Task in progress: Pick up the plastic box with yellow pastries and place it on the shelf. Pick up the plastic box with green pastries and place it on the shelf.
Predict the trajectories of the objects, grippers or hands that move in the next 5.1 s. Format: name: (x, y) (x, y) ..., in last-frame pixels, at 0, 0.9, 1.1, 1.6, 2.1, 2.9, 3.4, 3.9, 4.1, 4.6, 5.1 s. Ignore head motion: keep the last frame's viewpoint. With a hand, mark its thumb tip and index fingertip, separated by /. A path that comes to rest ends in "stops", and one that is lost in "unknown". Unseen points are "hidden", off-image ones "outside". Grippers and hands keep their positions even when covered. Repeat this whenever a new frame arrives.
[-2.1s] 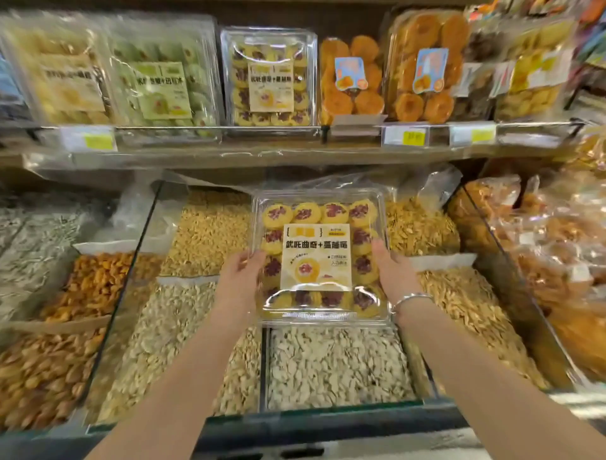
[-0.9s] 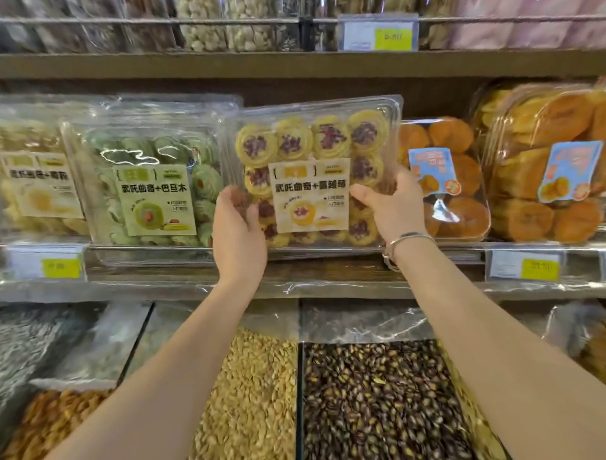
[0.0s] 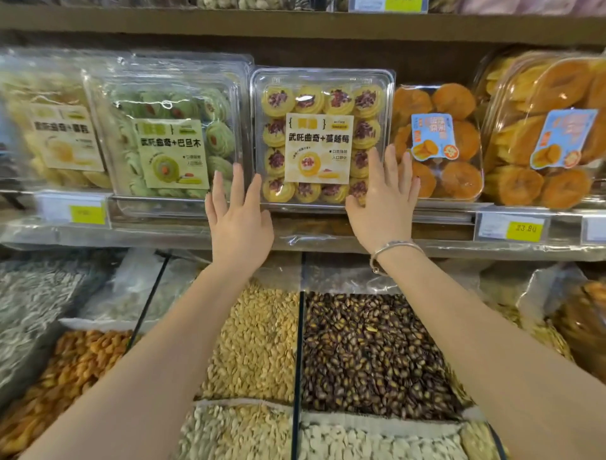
left hand: (260, 207)/(254, 171) outside outside outside outside outside unknown
right hand: (353, 191)/(375, 145) outside outside outside outside outside outside unknown

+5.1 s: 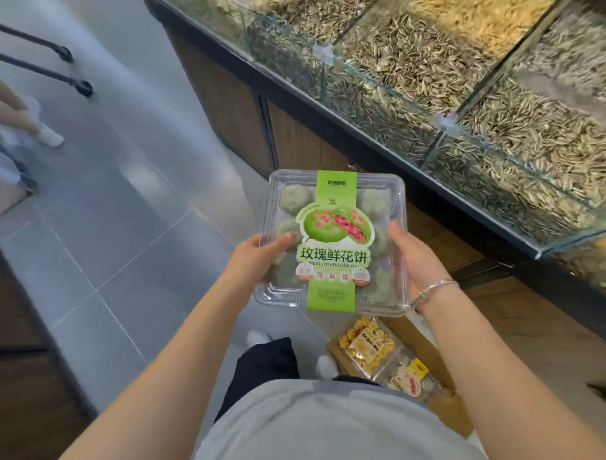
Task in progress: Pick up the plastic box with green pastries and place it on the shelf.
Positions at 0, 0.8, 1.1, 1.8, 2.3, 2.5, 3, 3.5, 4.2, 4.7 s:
plastic box of green pastries with green label: (333, 241) (361, 31) outside outside outside outside outside outside outside outside
left hand: (291, 233)/(287, 244) (333, 10)/(321, 28) outside outside outside outside outside outside outside outside
right hand: (388, 223)/(372, 228) (412, 39)/(412, 45) outside outside outside outside outside outside outside outside

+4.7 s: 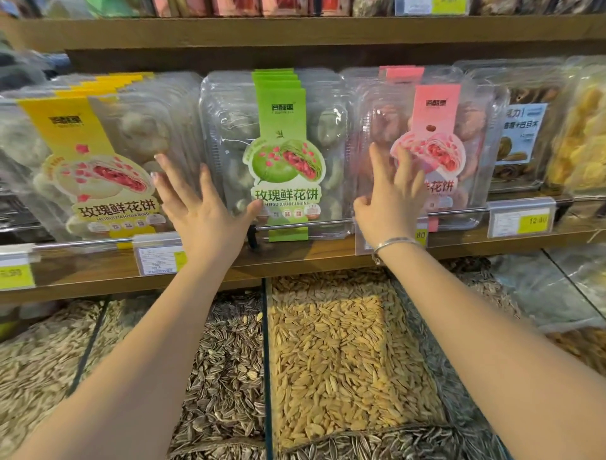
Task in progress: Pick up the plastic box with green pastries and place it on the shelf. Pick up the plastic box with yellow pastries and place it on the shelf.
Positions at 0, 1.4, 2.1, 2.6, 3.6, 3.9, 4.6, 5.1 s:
plastic box of green pastries with green label: (281, 161) (367, 366) hidden hidden hidden hidden hidden hidden
left hand: (260, 198)/(199, 164) outside unknown
right hand: (367, 195)/(376, 144) outside unknown

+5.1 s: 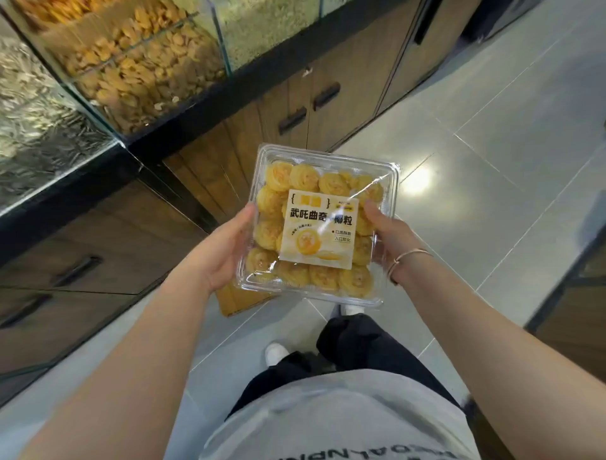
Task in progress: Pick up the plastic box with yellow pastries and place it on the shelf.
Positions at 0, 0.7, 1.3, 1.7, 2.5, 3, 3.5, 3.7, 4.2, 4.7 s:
plastic box of yellow coconut cookies: (319, 226) (423, 96) outside outside outside outside outside outside outside outside
left hand: (260, 204)/(282, 212) (432, 45)/(413, 66) outside outside outside outside outside outside outside outside
right hand: (360, 203)/(352, 218) (502, 32)/(497, 40) outside outside outside outside outside outside outside outside

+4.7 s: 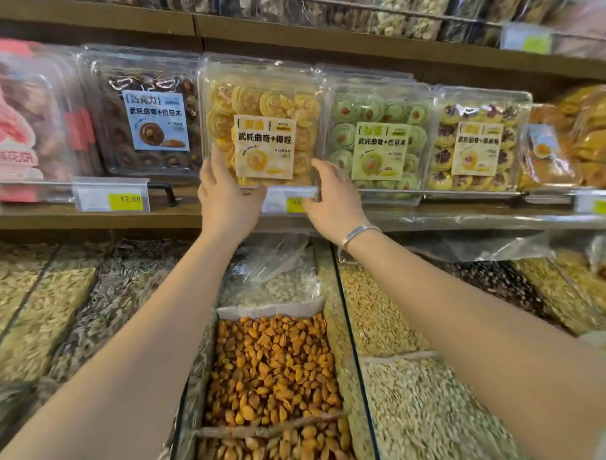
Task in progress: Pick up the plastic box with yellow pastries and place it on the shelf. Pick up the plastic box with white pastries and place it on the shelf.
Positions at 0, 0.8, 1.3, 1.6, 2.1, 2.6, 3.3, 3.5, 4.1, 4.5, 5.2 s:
left hand: (262, 181)/(211, 144) outside outside outside outside outside outside outside unknown
right hand: (303, 197)/(311, 158) outside outside outside outside outside outside outside outside unknown

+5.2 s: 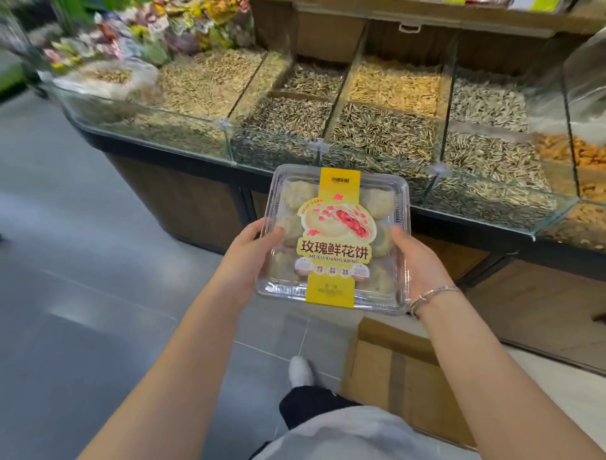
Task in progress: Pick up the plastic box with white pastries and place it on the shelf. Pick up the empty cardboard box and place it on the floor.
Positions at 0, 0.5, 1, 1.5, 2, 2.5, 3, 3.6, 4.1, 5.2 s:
plastic box of white pastries with yellow label: (335, 238) (326, 114) (328, 25) outside outside outside outside outside outside hidden
left hand: (283, 231)/(284, 223) (286, 88)/(286, 102) (298, 9)/(294, 5) outside outside outside outside outside (327, 28)/(331, 19) (516, 137)/(525, 133)
right hand: (389, 227)/(375, 230) (368, 104)/(355, 109) (346, 35)/(353, 35) outside outside outside outside outside (362, 36)/(382, 20) (526, 146)/(521, 142)

